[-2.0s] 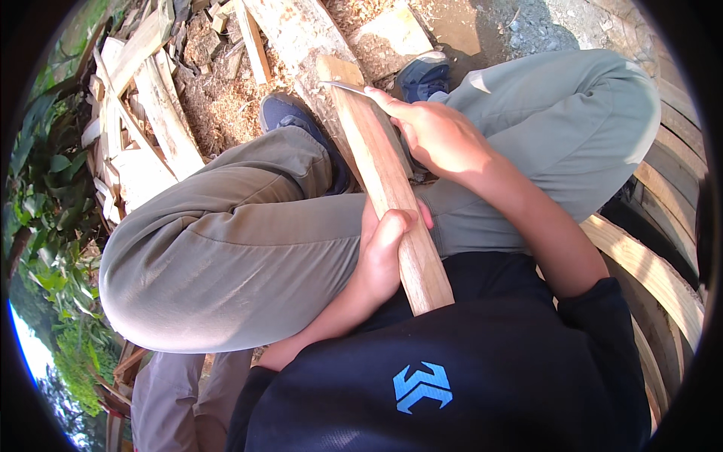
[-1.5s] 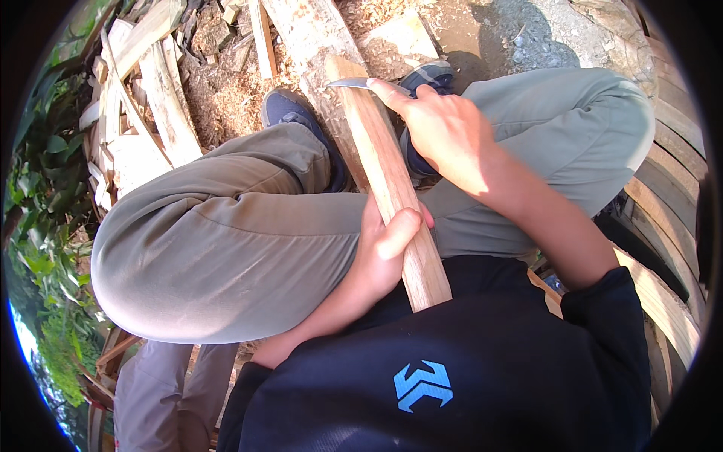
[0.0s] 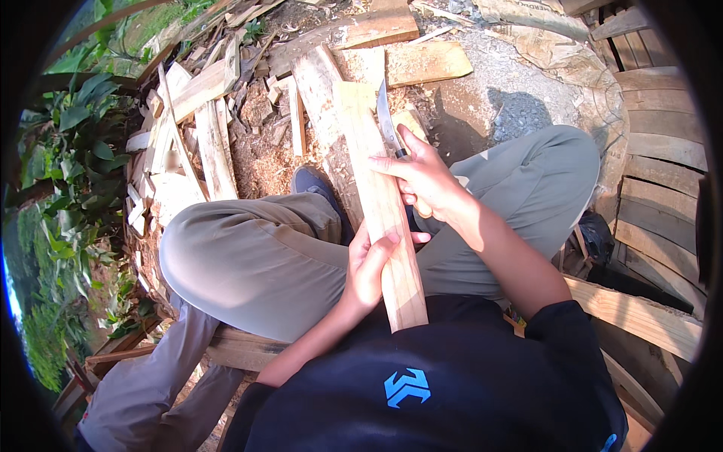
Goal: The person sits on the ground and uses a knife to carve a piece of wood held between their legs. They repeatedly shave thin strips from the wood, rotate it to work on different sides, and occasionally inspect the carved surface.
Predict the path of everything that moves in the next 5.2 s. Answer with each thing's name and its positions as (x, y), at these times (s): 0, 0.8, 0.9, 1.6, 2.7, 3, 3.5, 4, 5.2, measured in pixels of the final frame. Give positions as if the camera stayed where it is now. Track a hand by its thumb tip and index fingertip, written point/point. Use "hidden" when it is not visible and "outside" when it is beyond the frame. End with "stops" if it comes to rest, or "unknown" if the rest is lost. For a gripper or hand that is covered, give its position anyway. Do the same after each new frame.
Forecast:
carved wooden stick: (382, 206) outside outside outside outside outside outside outside outside
left hand: (392, 235)/(401, 211) outside outside unknown

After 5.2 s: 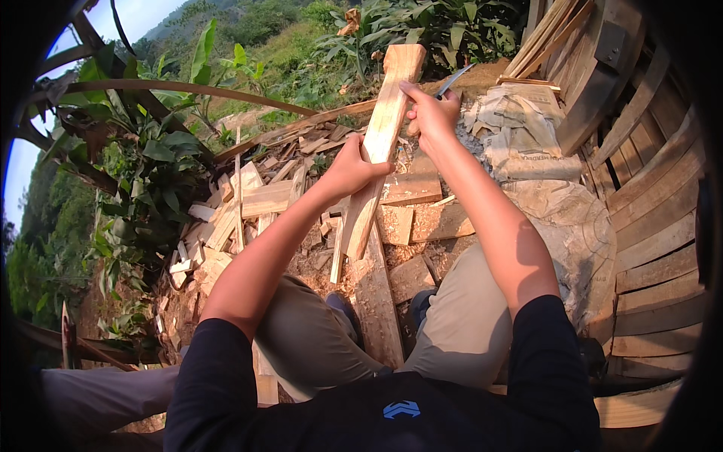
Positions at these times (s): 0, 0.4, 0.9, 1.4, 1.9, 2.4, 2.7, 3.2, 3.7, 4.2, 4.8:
carved wooden stick: (380, 147) (326, 128) (290, 122) (276, 132) (277, 139) (293, 114) (320, 99) (315, 107) (319, 107) (313, 116) (308, 94)
curved knife with wooden handle: (443, 90) (404, 102) (382, 231) (375, 263) (363, 279) stops
left hand: (392, 168)/(372, 145) (338, 124)/(326, 116) (275, 108)/(284, 99) (284, 111)/(272, 103) (250, 97)/(279, 102) (243, 93)/(272, 88) (333, 103)/(317, 91) (271, 89)/(294, 93) (338, 104)/(304, 100) (265, 91)/(289, 99) (333, 98)/(314, 92)
right hand: (401, 84)/(438, 90) (388, 108)/(409, 105) (383, 254)/(381, 228) (379, 276)/(386, 262) (378, 187)/(373, 191) (326, 179)/(306, 174) (342, 142)/(319, 143) (350, 167)/(322, 146) (344, 161)/(351, 147) (341, 138)/(338, 152) (336, 148)/(348, 111)

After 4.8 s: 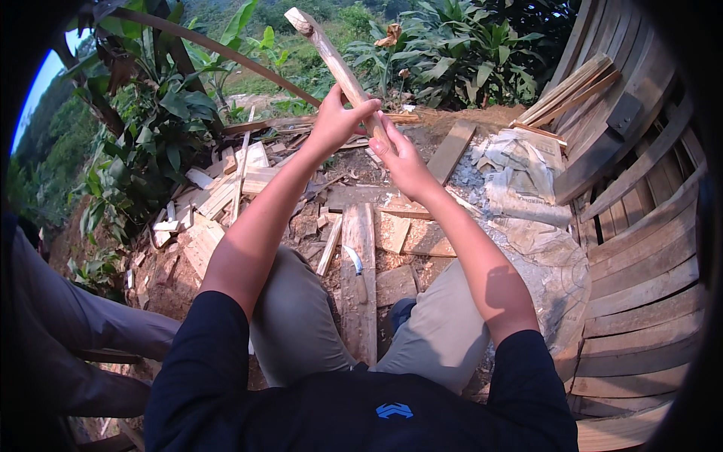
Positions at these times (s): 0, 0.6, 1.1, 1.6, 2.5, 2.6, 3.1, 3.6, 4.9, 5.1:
carved wooden stick: (352, 90) (345, 104) (349, 119) (373, 142) (461, 156) (453, 195) (464, 171) (446, 175) (403, 212) (403, 204)
left hand: (377, 100)/(356, 90) (325, 70)/(330, 73) (333, 84)/(340, 103) (354, 108)/(343, 134) (356, 133)/(345, 149) (352, 128)/(340, 146) (355, 129)/(345, 144) (362, 126)/(351, 142) (364, 119)/(356, 135) (365, 121)/(355, 137)
right hand: (366, 144)/(381, 116) (361, 176)/(367, 149) (368, 183)/(369, 156) (392, 190)/(400, 165) (469, 209)/(479, 200) (470, 236)/(476, 224) (462, 218)/(471, 208) (459, 217)/(468, 208) (435, 250)/(439, 235) (431, 252)/(436, 237)

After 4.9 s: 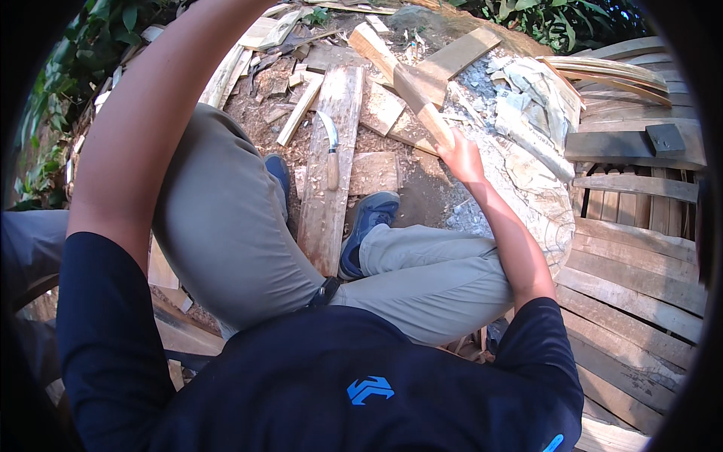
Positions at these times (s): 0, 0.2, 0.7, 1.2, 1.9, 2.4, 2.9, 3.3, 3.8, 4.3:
carved wooden stick: (411, 90) (415, 81) (417, 66) (393, 114) (401, 90) (397, 122) (424, 37) (435, 19) (438, 25) (450, 29)
left hand: outside outside outside outside outside outside outside outside outside (441, 14)/outside
right hand: (439, 147)/(447, 132) (433, 148)/(442, 133) (427, 137)/(436, 123) (427, 163)/(432, 144) (431, 148)/(437, 137) (429, 169)/(433, 153) (423, 132)/(437, 107) (449, 114)/(474, 90) (458, 124)/(472, 96) (462, 134)/(480, 97)

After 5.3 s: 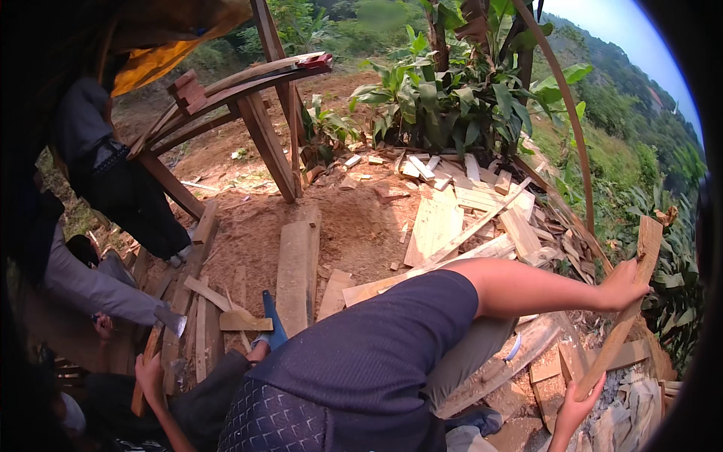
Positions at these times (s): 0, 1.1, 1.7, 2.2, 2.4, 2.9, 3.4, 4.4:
carved wooden stick: (627, 316) (625, 337) (622, 350) (621, 345) (621, 346) (622, 353) (615, 342) (603, 362)
left hand: (644, 290)/(635, 275) (641, 259)/(639, 262) (640, 274)/(638, 265) (639, 269)/(634, 269) (642, 267)/(638, 269) (637, 271)/(633, 272) (640, 293)/(632, 291) (622, 348)/(619, 324)
right hand: (574, 388)/(604, 372) (571, 422)/(575, 386) (580, 426)/(580, 393) (568, 427)/(575, 389) (566, 425)/(574, 389) (572, 424)/(577, 380) (571, 388)/(579, 371) (595, 385)/(585, 372)

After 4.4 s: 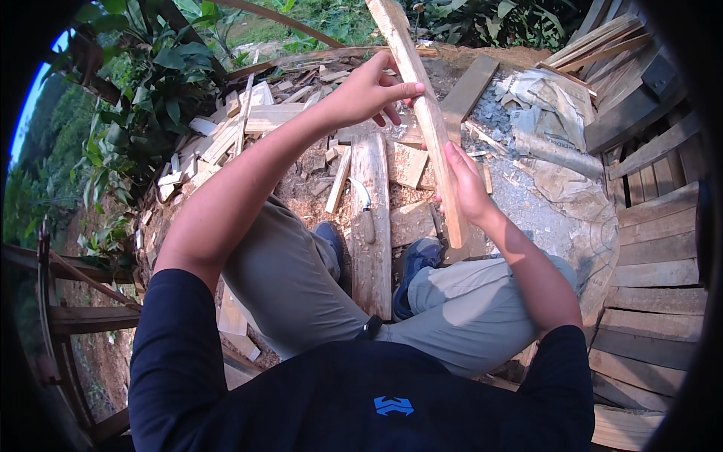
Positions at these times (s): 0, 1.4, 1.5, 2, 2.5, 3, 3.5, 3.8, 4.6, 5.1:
carved wooden stick: (429, 119) (367, 93) (363, 85) (316, 98) (303, 211) (347, 275) (363, 268) (371, 280) stops
curved knife with wooden handle: (367, 208) (367, 208) (367, 208) (367, 208) (367, 208) (367, 208) (388, 213) (440, 191) (390, 259) (390, 257)
left hand: (426, 89)/(402, 76) (347, 62)/(341, 48) (346, 53)/(344, 44) (304, 55)/(316, 57) (309, 190)/(315, 189) (353, 275)/(353, 262) (371, 284)/(375, 275) (381, 288)/(384, 288) (382, 281)/(382, 282) (379, 282)/(381, 285)
right hand: (450, 141)/(430, 141) (392, 98)/(386, 108) (385, 90)/(377, 100) (342, 107)/(339, 115) (406, 196)/(399, 192) (365, 222)/(378, 215) (392, 220)/(401, 216) (456, 202)/(464, 192) (425, 294)/(403, 264) (426, 291)/(397, 263)

